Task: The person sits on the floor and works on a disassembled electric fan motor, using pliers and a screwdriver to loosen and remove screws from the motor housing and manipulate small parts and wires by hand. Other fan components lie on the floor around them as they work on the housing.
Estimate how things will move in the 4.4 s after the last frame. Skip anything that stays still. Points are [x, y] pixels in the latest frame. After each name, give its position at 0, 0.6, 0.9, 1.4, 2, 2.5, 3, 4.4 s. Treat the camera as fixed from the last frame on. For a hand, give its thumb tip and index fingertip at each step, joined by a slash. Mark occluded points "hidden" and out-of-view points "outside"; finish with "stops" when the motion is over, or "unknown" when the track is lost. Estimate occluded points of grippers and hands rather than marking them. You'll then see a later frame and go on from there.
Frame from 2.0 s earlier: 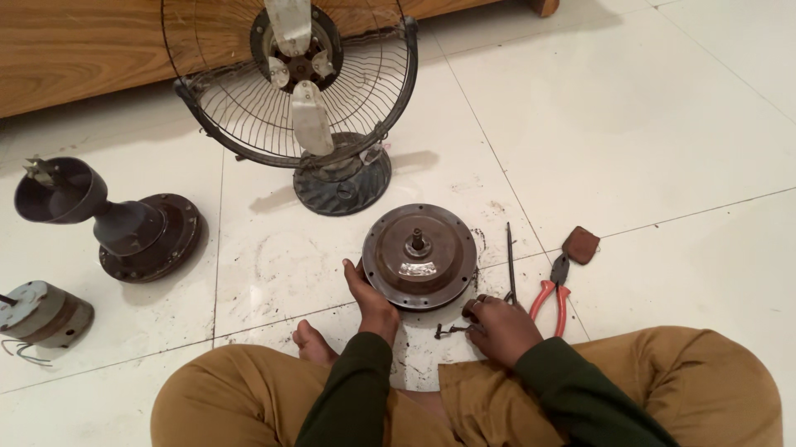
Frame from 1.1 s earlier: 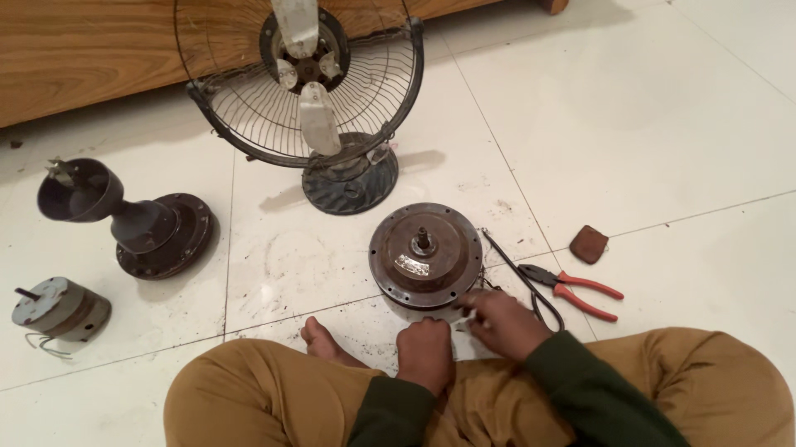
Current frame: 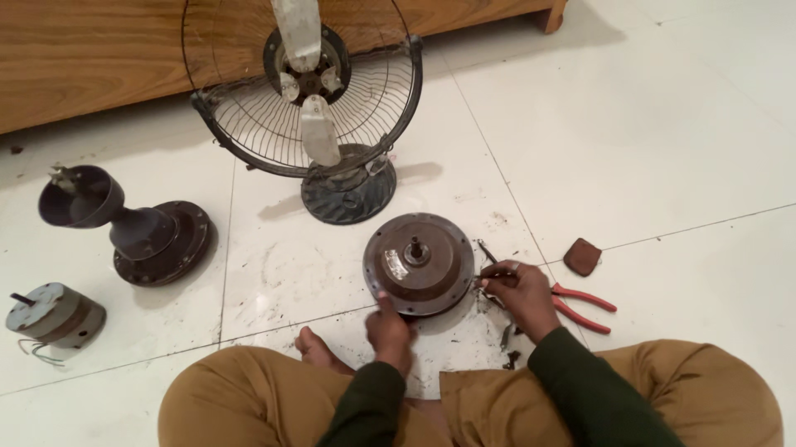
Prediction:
small dark screw: [479, 277] [450, 306] [452, 306] [456, 305] [452, 308] hidden hidden hidden
left hand: [382, 288]/[403, 303] [412, 297]/[426, 299] [427, 296]/[431, 303] [437, 295]/[443, 302] [438, 295]/[439, 305] [439, 293]/[439, 303] [438, 289]/[446, 298] [438, 292]/[438, 303]
right hand: [482, 280]/[480, 271] [454, 309]/[453, 301] [458, 312]/[453, 302] [458, 305]/[455, 296] [455, 308]/[456, 287] [455, 307]/[454, 286] [454, 306]/[453, 285] [441, 303]/[437, 273]

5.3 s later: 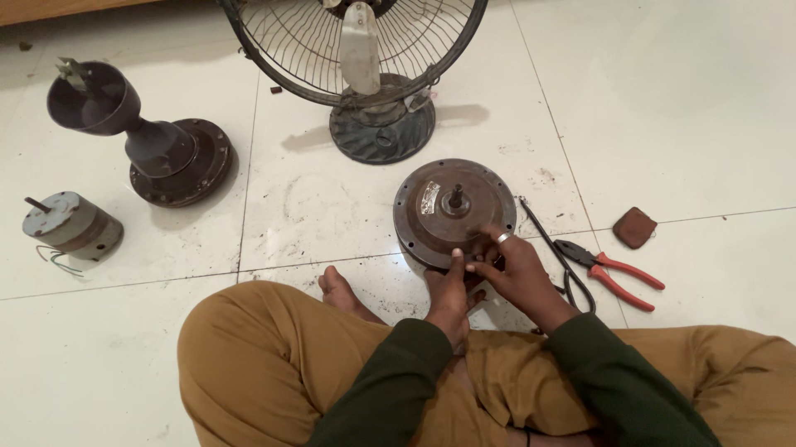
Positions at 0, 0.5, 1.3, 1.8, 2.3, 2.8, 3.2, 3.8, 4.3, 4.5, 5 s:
right hand: [469, 261]/[468, 225] [469, 260]/[473, 214] [475, 261]/[482, 212] [480, 264]/[478, 225] [479, 262]/[481, 225] [483, 264]/[479, 235] [481, 263]/[476, 239] [481, 262]/[475, 247] [481, 260]/[485, 238] stops

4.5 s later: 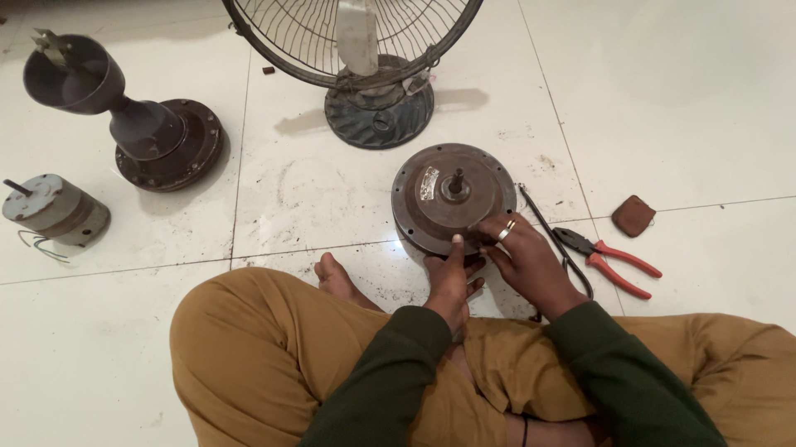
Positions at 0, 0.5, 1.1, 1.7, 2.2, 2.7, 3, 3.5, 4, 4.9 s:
right hand: [484, 253]/[476, 230] [479, 251]/[477, 229] [475, 247]/[481, 225] [475, 250]/[480, 223] [473, 252]/[482, 232] [468, 248]/[484, 223] [477, 249]/[485, 223] [476, 251]/[481, 233] [474, 250]/[482, 229] [469, 251]/[481, 233]

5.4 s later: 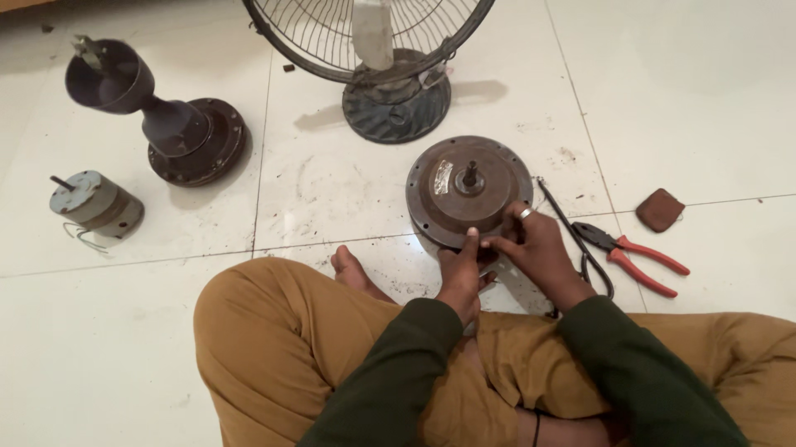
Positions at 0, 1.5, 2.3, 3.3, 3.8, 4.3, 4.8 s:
left hand: [472, 230]/[468, 239] [467, 230]/[461, 240] [499, 260]/[495, 266] [468, 316]/[476, 241] [473, 316]/[477, 239] [476, 313]/[480, 237] [478, 312]/[483, 237]
right hand: [488, 244]/[506, 229] [501, 232]/[513, 201] [574, 290]/[568, 270] [521, 237]/[524, 226] [521, 241]/[512, 231] [524, 240]/[515, 235] [524, 231]/[521, 223]

